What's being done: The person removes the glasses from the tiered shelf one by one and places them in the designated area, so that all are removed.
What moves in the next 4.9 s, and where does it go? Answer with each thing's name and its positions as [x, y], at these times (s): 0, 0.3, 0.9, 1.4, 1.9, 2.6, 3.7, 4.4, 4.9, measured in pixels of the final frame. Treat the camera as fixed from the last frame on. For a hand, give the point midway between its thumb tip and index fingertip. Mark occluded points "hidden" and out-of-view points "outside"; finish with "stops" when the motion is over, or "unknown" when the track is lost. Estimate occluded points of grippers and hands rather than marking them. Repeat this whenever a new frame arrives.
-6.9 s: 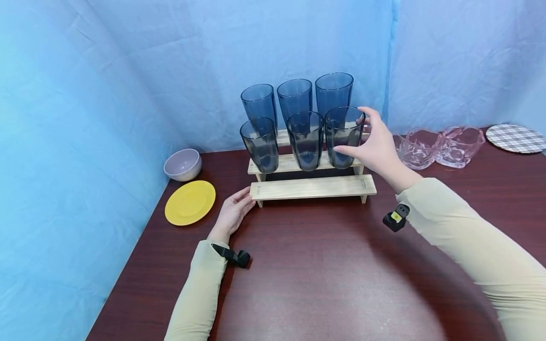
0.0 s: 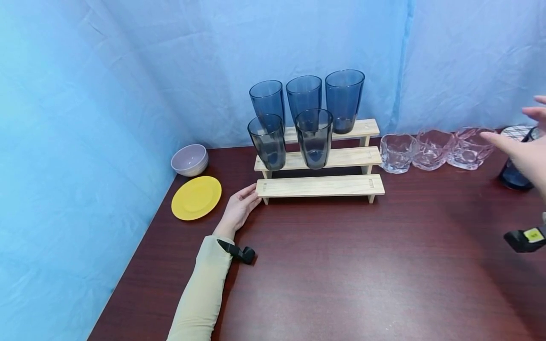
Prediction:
smoky gray glass tumbler: [314, 138] [314, 138] [314, 138] [314, 138] [314, 138] [314, 138] [314, 139] [324, 138] [341, 137]
right hand: [508, 113] [465, 116] [391, 121] [354, 124] [333, 128] [324, 132] [321, 130] [331, 129] [348, 127]

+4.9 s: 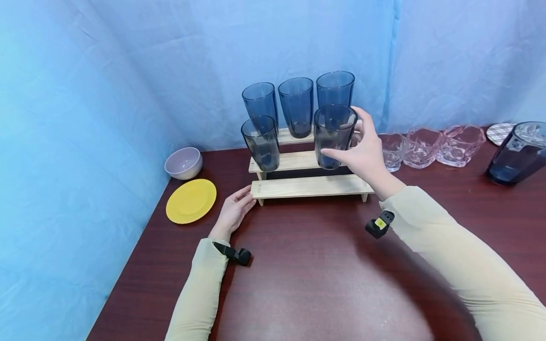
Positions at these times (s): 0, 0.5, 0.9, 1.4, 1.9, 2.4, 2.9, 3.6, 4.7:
smoky gray glass tumbler: [334, 137] [355, 148] [372, 158] [407, 161] [439, 161] [460, 162] [471, 163] [474, 164] [475, 156]
right hand: [340, 127] [362, 143] [379, 155] [414, 157] [446, 155] [470, 152] [481, 150] [482, 154] [496, 151]

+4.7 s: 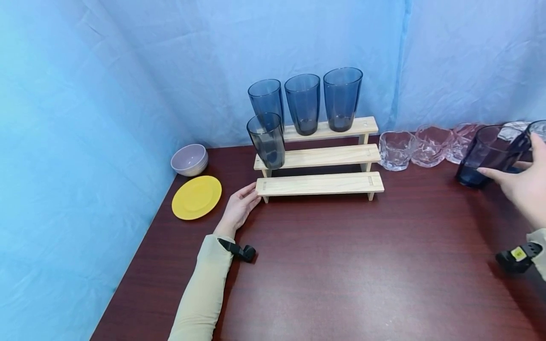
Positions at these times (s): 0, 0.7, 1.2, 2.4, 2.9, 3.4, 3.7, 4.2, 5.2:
right hand: [509, 150] [507, 149] [507, 150] [397, 147] [345, 128] [298, 125] [281, 131] [275, 135] [277, 136]

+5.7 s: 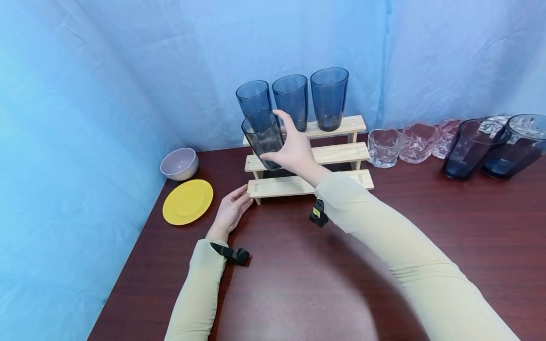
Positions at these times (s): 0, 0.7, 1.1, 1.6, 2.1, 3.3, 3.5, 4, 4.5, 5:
smoky gray glass tumbler: [264, 140] [296, 143] [322, 151] [356, 153] [389, 154] [424, 158] [426, 159] [427, 155] stops
right hand: [272, 132] [304, 136] [332, 146] [365, 148] [398, 148] [434, 147] [436, 148] [441, 149] stops

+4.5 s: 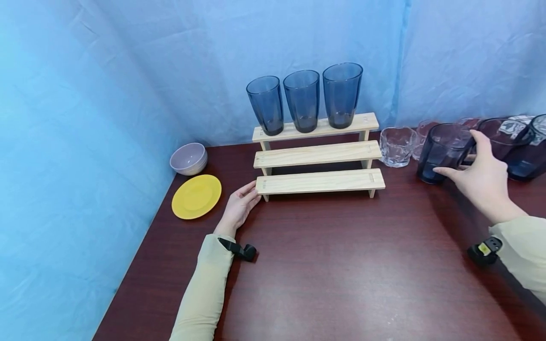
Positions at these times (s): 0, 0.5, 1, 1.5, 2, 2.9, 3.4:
right hand: [458, 148] [458, 148] [457, 146] [462, 150] [438, 157] [395, 107] unknown

